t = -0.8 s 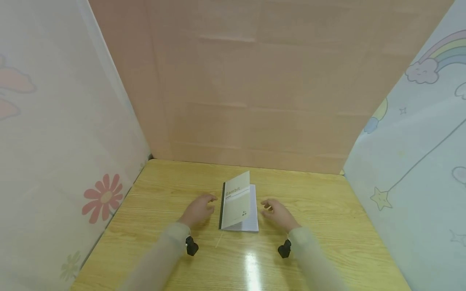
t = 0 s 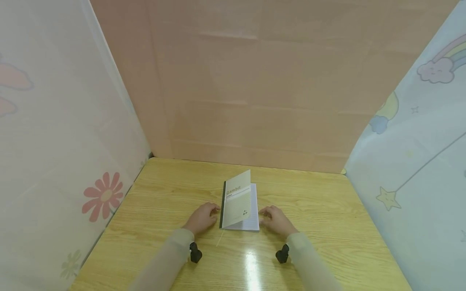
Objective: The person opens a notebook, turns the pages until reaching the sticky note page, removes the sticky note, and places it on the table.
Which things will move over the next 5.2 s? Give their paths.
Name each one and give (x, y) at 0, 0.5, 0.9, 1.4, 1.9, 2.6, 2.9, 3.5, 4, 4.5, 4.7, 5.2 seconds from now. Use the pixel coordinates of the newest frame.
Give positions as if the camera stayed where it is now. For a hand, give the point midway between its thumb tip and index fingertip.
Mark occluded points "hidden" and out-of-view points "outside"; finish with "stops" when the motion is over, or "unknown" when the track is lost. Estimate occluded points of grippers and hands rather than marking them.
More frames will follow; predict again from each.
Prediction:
notebook with beige cover: (240, 204) (240, 204) (240, 204) (240, 204) (240, 204) (240, 204) (240, 204) (239, 204) (233, 204) (225, 204) stops
left hand: (221, 216) (221, 219) (221, 219) (228, 207) (253, 210) (256, 221) (254, 218) (237, 212) (212, 208) (194, 213) (191, 216) (190, 222)

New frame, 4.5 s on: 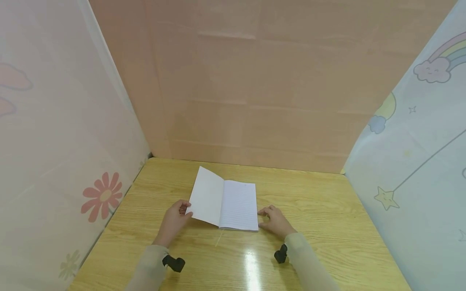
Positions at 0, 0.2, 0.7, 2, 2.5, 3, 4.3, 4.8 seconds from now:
left hand: (193, 212) (190, 215) (189, 222) (190, 208) (211, 193) (242, 202) (255, 231) (254, 230)

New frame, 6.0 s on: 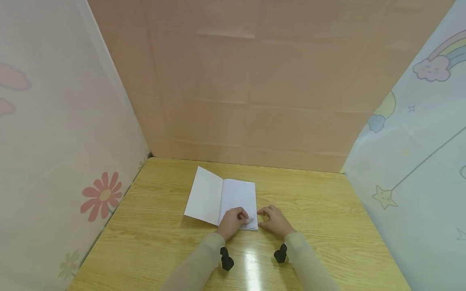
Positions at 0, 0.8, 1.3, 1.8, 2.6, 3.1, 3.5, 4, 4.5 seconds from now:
left hand: (251, 224) (248, 219) (243, 212) (231, 205) (199, 209) (190, 215) (188, 220) stops

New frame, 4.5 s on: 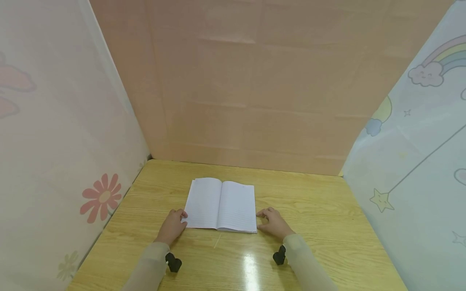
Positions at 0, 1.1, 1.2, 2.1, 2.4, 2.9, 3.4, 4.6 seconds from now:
left hand: (188, 224) (207, 203) (214, 202) (253, 225) (253, 230) (252, 230) (252, 227) (246, 214)

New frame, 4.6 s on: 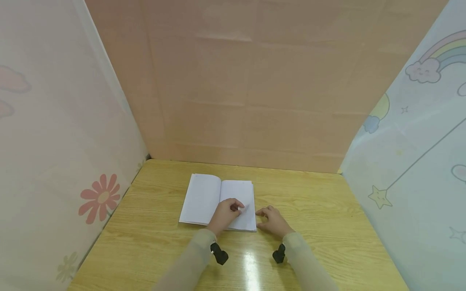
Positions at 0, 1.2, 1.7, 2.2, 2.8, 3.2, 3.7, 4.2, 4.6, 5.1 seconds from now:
left hand: (245, 213) (195, 209) (187, 220) (187, 223) (186, 223) (186, 219) (210, 201) (241, 204) (253, 219) (253, 229)

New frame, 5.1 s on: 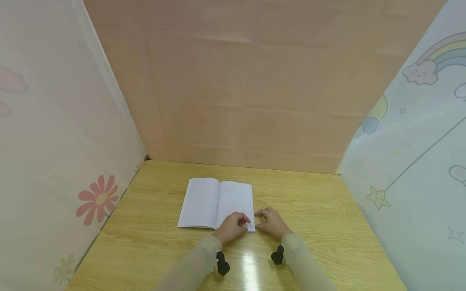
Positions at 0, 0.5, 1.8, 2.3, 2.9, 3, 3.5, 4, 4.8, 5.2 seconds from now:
left hand: (252, 230) (252, 232) (248, 227) (247, 225) (240, 210) (238, 209) (218, 207) (192, 215) (187, 224) (187, 225)

